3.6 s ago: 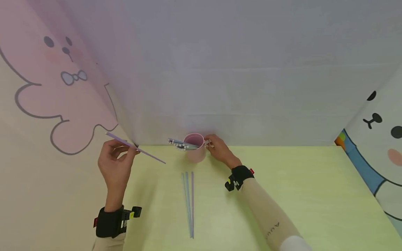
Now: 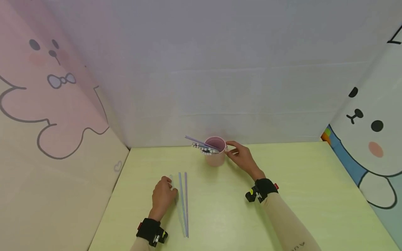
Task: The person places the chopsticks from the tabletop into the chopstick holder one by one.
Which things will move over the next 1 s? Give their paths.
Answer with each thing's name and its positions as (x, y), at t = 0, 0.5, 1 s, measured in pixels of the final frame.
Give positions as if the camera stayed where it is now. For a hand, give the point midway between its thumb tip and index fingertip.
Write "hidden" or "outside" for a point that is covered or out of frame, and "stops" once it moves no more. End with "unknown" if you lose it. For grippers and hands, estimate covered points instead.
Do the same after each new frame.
pale green chopstick: (178, 205) (163, 204) (164, 199)
left hand: (172, 186) (166, 191) (163, 180)

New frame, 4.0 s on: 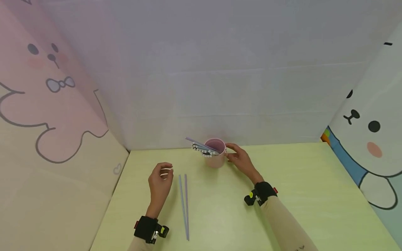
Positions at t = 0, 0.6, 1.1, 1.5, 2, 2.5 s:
blue chopstick: (183, 207) (183, 207) (178, 209) (168, 207) (168, 204) (170, 190)

